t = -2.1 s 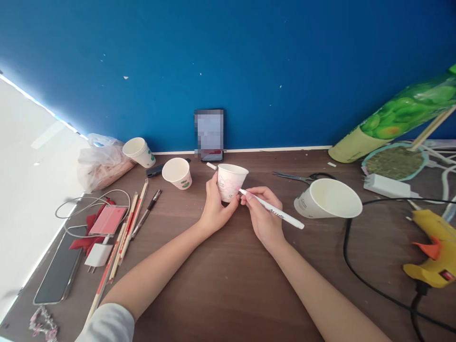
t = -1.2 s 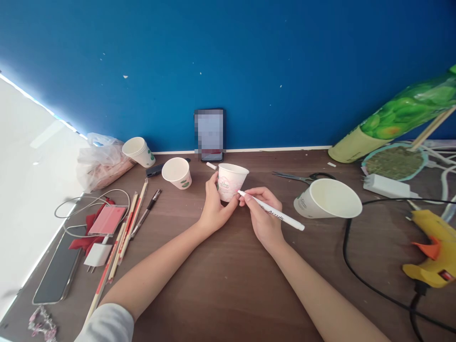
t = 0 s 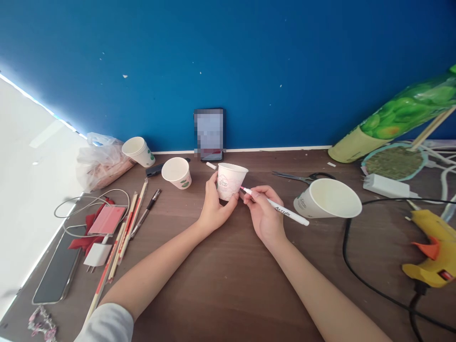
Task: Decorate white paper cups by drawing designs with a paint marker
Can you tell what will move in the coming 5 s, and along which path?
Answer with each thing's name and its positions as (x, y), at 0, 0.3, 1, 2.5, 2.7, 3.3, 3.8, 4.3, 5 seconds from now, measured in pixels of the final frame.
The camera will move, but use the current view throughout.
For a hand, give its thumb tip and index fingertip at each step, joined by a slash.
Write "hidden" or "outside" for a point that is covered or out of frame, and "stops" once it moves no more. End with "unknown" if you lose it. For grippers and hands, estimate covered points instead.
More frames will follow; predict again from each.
right hand: (252, 190)/(254, 194) (250, 191)/(254, 195) (246, 192)/(248, 194) (247, 192)/(249, 194) (249, 191)/(251, 193) (239, 195)/(243, 197) stops

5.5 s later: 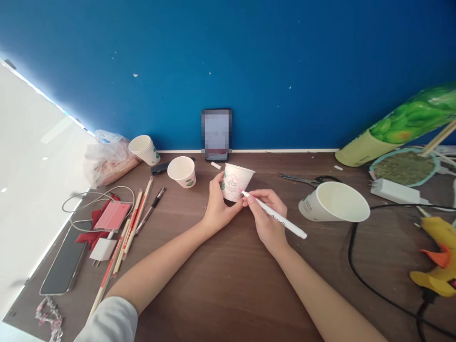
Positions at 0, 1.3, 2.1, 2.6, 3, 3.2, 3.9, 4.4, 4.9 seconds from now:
left hand: (244, 199)/(225, 172) (243, 199)/(225, 172) (232, 200)/(231, 173) (232, 200)/(231, 173) (231, 200)/(230, 173) (231, 200)/(226, 172) (238, 198)/(234, 178) stops

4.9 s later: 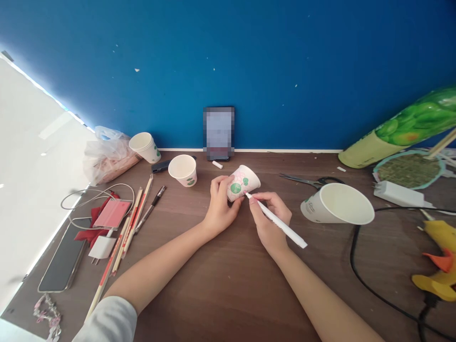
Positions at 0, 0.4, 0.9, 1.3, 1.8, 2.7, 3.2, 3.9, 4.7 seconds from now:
left hand: (239, 197)/(236, 177) (239, 197)/(237, 179) (237, 198)/(238, 180) (238, 198)/(238, 180) (238, 198)/(238, 179) (241, 196)/(241, 184) stops

